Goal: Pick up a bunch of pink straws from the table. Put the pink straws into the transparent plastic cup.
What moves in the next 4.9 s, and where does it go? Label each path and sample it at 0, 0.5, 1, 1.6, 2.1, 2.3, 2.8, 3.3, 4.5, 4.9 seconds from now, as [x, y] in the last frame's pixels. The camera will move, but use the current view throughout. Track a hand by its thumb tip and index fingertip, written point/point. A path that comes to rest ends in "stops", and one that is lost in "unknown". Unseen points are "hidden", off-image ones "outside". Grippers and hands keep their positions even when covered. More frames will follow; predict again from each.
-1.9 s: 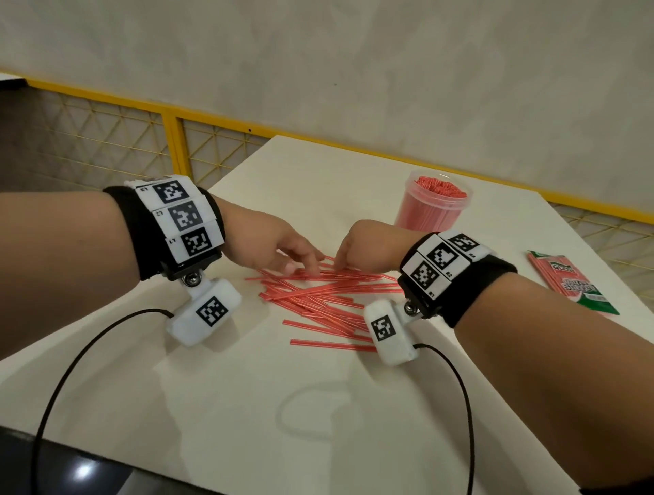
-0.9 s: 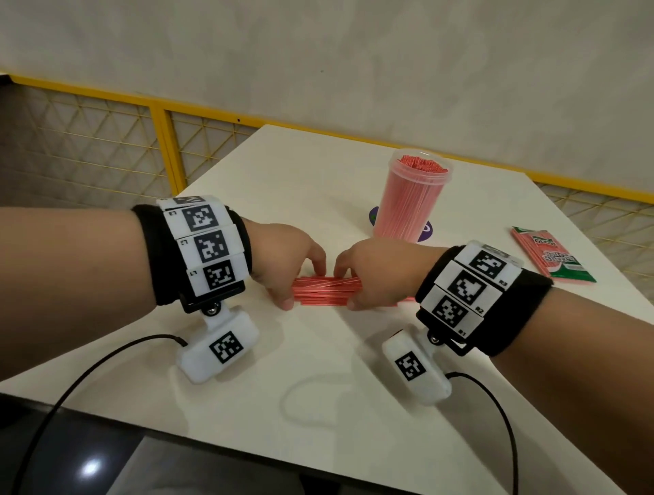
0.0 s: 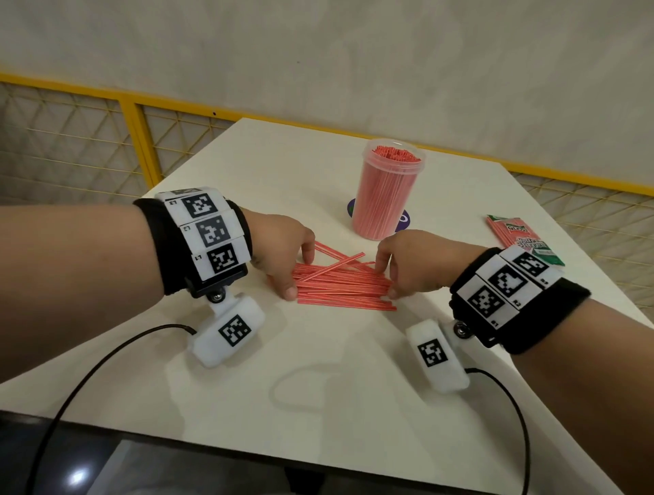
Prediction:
bunch of pink straws: [342, 285] [340, 283] [333, 275] [333, 271] [335, 250] [342, 224] [392, 194] [402, 203] [394, 218] [393, 211]
left hand: [289, 299]/[306, 260] [305, 303]/[320, 237] [314, 287]/[316, 270] [317, 275]/[305, 271] [315, 244]/[308, 245] [327, 218]/[340, 193] [374, 156]/[405, 109] [387, 181]/[458, 129] [382, 152]/[382, 136] [418, 166]/[414, 172]
right hand: [389, 294]/[379, 268] [356, 314]/[342, 244] [351, 284]/[339, 275] [353, 274]/[338, 270] [358, 260]/[343, 257] [350, 244]/[338, 237] [373, 208]/[364, 196] [380, 209]/[374, 209] [378, 213]/[367, 211] [371, 213]/[369, 215]

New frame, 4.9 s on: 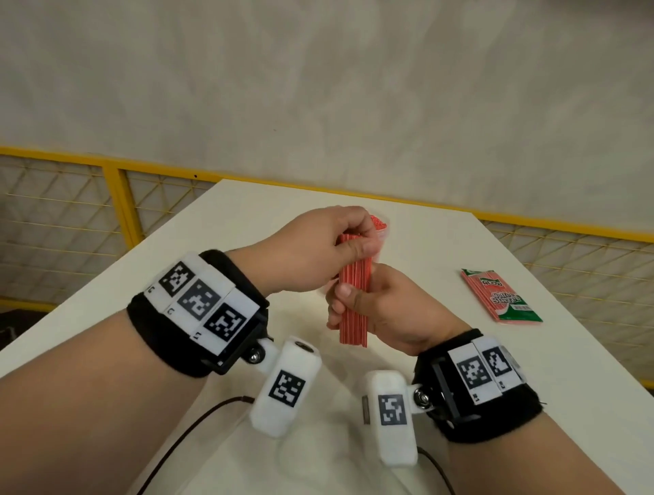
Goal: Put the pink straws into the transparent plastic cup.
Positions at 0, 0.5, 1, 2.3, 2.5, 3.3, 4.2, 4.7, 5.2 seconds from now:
bunch of pink straws: [356, 286] [375, 246] [315, 192] [323, 191] [311, 190] [325, 199] [329, 198] [310, 197] [316, 200]
left hand: [376, 242]/[373, 247] [372, 233]/[369, 230] [325, 165]/[332, 185] [341, 173]/[342, 184] [326, 171]/[328, 183] [349, 182]/[347, 196] [355, 181]/[357, 194] [326, 176]/[330, 191] [332, 180]/[335, 197]
right hand: [335, 287]/[332, 291] [350, 268]/[345, 267] [347, 239]/[343, 250] [385, 165]/[393, 150] [410, 157]/[424, 139] [369, 182]/[363, 178] [373, 171]/[375, 157] [417, 159]/[427, 144] [359, 202]/[351, 193]

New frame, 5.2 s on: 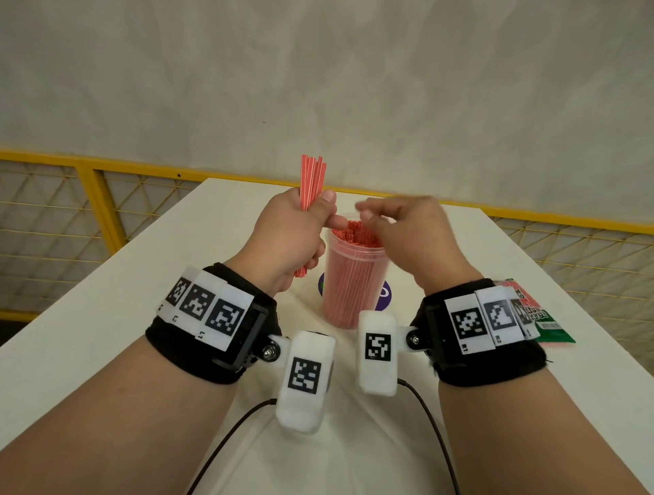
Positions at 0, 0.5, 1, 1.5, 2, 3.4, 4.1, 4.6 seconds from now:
bunch of pink straws: [310, 210] [312, 211] [330, 218] [336, 218] [329, 210] [311, 210] [319, 216] [333, 223]
left hand: [328, 185]/[333, 206] [333, 186]/[336, 206] [364, 197]/[369, 217] [368, 195]/[378, 214] [357, 190]/[368, 206] [328, 190]/[338, 212] [351, 194]/[358, 221] [372, 208]/[379, 230]
right hand: [362, 211]/[352, 200] [364, 217]/[362, 202] [364, 172]/[372, 154] [371, 181]/[378, 156] [390, 167]/[398, 148] [364, 214]/[360, 203] [371, 175]/[371, 164] [366, 188]/[367, 164]

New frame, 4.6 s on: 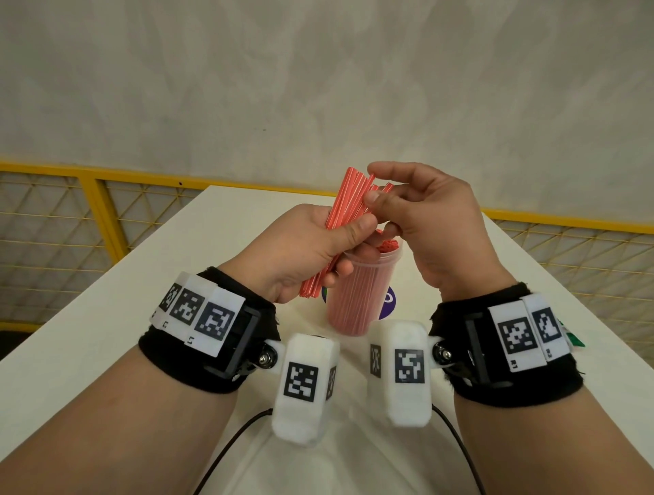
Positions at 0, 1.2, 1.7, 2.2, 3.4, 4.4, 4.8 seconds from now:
bunch of pink straws: [336, 230] [332, 223] [333, 217] [328, 219] [325, 218] [325, 219] [335, 227]
left hand: [376, 214]/[382, 235] [363, 204]/[369, 227] [354, 199]/[362, 217] [350, 200]/[355, 214] [346, 197]/[352, 211] [347, 197]/[355, 220] [370, 198]/[380, 241]
right hand: [368, 193]/[370, 169] [380, 181]/[390, 160] [443, 167]/[461, 148] [431, 176]/[445, 152] [383, 196]/[381, 176] [373, 223]/[389, 197] [367, 182]/[375, 161]

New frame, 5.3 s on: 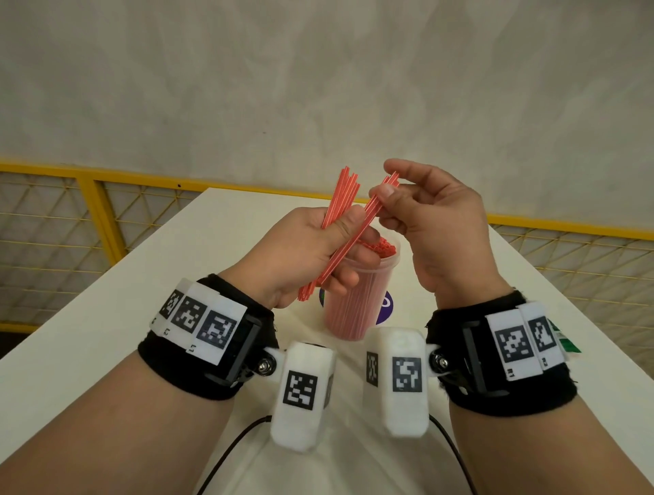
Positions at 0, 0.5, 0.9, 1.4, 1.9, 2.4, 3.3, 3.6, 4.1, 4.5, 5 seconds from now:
bunch of pink straws: [329, 227] [311, 217] [312, 218] [315, 217] [340, 236] [336, 233] [319, 220] [319, 221] [346, 222] [370, 201] [420, 206]
left hand: [362, 202]/[375, 237] [334, 189]/[346, 222] [332, 193]/[344, 225] [334, 198]/[346, 226] [364, 210]/[386, 250] [363, 211]/[383, 247] [338, 205]/[354, 221] [339, 207]/[354, 221] [354, 246]/[358, 202] [332, 229]/[360, 215] [382, 276]/[369, 237]
right hand: [377, 187]/[385, 166] [418, 169]/[439, 144] [406, 186]/[417, 157] [366, 232]/[359, 234] [377, 176]/[374, 174] [378, 185]/[383, 167] [362, 231]/[354, 232] [366, 234]/[365, 223] [358, 192]/[363, 159] [390, 175]/[390, 169] [447, 175]/[454, 168]

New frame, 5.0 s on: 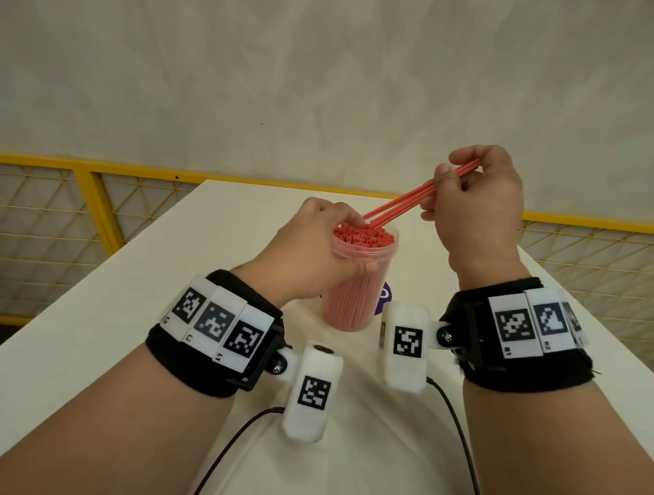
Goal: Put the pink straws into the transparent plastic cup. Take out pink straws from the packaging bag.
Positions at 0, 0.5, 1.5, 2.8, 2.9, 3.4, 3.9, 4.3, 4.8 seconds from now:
bunch of pink straws: [419, 195] [378, 228] hidden hidden hidden hidden hidden hidden hidden
pink and green straw packet: [549, 329] [549, 329] [549, 329] [402, 437] [393, 442] [371, 448] [374, 439] [376, 429] [367, 415]
left hand: [380, 265]/[367, 226] [377, 265]/[349, 213] [369, 252]/[381, 223] [356, 376]/[358, 333] [352, 376]/[349, 330] [334, 347]/[345, 347] [339, 372]/[328, 341] [333, 356]/[331, 355] [309, 311]/[311, 332]
right hand: [446, 163]/[453, 155] [372, 204]/[360, 197] [505, 230]/[509, 223] [369, 322]/[375, 325] [358, 322]/[369, 327] [353, 328]/[361, 331] [357, 319]/[364, 322] [362, 315]/[370, 322] [363, 310]/[369, 313]

